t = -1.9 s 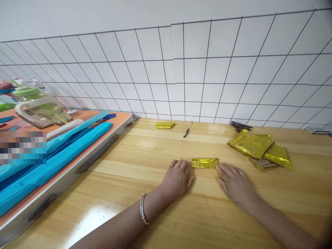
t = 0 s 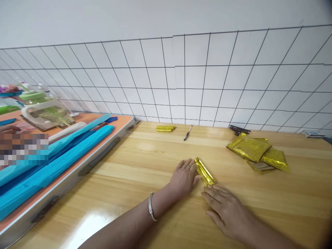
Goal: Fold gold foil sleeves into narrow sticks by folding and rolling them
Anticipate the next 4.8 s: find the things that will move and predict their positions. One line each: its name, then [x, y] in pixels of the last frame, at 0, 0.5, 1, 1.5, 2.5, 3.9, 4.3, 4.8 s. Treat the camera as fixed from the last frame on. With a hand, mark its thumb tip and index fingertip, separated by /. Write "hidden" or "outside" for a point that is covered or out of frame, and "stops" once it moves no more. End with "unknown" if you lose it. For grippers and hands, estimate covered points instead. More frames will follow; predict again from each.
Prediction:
folded gold foil sleeve: [205, 173] [205, 168] [201, 154] stops
left hand: [202, 178]/[199, 165] [200, 171]/[208, 159] [196, 151]/[206, 152] [192, 161]/[198, 155] [190, 158]/[192, 159] [190, 155]/[189, 157] [189, 155]/[190, 155] [189, 155]/[192, 155]
right hand: [210, 211]/[202, 196] [226, 175]/[217, 166] [216, 159]/[208, 153] [215, 160]/[208, 155] [214, 160]/[211, 160] [213, 155]/[215, 158] stops

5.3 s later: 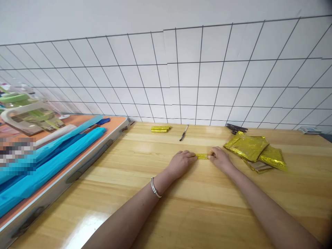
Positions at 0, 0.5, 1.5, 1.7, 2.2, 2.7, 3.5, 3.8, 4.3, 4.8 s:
left hand: [193, 162]/[200, 159] [199, 174]/[199, 158] [188, 161]/[188, 161] [187, 157]/[189, 157] [186, 153]/[187, 154] [185, 158]/[185, 160] [186, 159]/[188, 160] [187, 160]/[188, 160] [187, 154]/[186, 157] [187, 157]/[186, 157]
right hand: [210, 157]/[211, 157] [211, 154]/[208, 151] [203, 159]/[200, 157] [204, 158]/[201, 156] [204, 154]/[205, 156] [209, 159]/[207, 161] [207, 161]/[202, 161] [205, 161]/[202, 161] [203, 155]/[203, 158] [204, 156]/[203, 157]

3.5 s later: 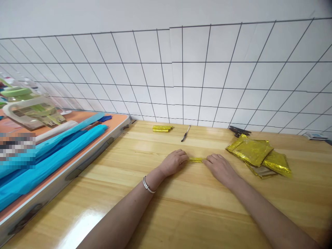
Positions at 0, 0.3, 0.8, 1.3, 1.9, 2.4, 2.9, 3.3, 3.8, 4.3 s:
folded gold foil sleeve: [196, 160] [195, 160] [196, 159] [197, 159] [201, 159] [201, 162] [200, 162] [201, 165] [200, 164] [202, 171]
left hand: [187, 160]/[189, 162] [189, 162]/[189, 162] [189, 156]/[187, 159] [189, 159]/[187, 158] [186, 159]/[188, 161] [195, 166]/[197, 162] [196, 166]/[195, 168] [195, 169]/[197, 169] [194, 168]/[197, 166] [195, 173]/[197, 173]
right hand: [209, 164]/[204, 163] [206, 163]/[203, 164] [204, 158]/[205, 160] [206, 159]/[205, 159] [207, 161]/[207, 158] [204, 163]/[204, 160] [204, 165]/[205, 163] [206, 167]/[208, 167] [207, 164]/[208, 165] [208, 171]/[206, 174]

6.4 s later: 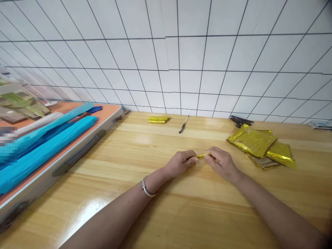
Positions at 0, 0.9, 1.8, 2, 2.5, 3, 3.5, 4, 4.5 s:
folded gold foil sleeve: [200, 157] [197, 149] [192, 151] [191, 151] [193, 152] [195, 156] [194, 152] [193, 153] [195, 159]
left hand: [198, 159]/[196, 164] [188, 146]/[186, 146] [186, 141]/[185, 144] [186, 142]/[186, 145] [187, 143]/[186, 145] [193, 148]/[191, 151] [189, 147]/[189, 150] [187, 145]/[188, 154] [191, 159]/[193, 161]
right hand: [207, 157]/[206, 160] [210, 155]/[210, 156] [202, 162]/[208, 167] [203, 162]/[208, 167] [203, 162]/[206, 166] [201, 163]/[201, 164] [202, 159]/[201, 164] [203, 158]/[203, 164] [202, 163]/[205, 168]

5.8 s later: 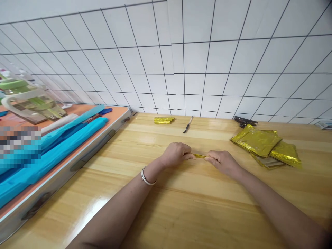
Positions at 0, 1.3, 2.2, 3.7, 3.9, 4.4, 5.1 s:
folded gold foil sleeve: [200, 156] [199, 154] [201, 157] [202, 149] [201, 149] [202, 149] [203, 158]
left hand: [195, 156]/[188, 157] [190, 153]/[192, 153] [197, 157]/[199, 158] [187, 149]/[193, 148] [187, 149]/[192, 148] [187, 150]/[192, 149] [202, 159]/[198, 160]
right hand: [207, 158]/[211, 164] [209, 156]/[213, 160] [206, 159]/[206, 162] [215, 151]/[220, 156] [214, 151]/[219, 156] [214, 151]/[216, 153] [205, 158]/[207, 162]

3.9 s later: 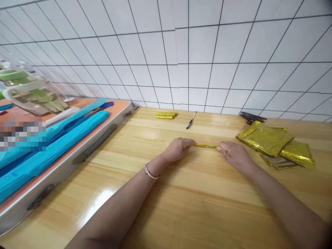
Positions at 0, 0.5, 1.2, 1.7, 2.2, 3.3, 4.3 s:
folded gold foil sleeve: [205, 146] [206, 146] [207, 154] [205, 151] [207, 147] [212, 147] [211, 149]
left hand: [190, 145]/[196, 144] [190, 146]/[195, 145] [206, 156]/[201, 157] [194, 150]/[197, 152] [191, 146]/[196, 146] [207, 150]/[207, 152] [207, 148]/[204, 147]
right hand: [219, 148]/[225, 153] [219, 148]/[221, 150] [210, 155]/[211, 159] [215, 153]/[215, 156] [219, 150]/[216, 152] [220, 145]/[219, 134] [223, 145]/[225, 140]

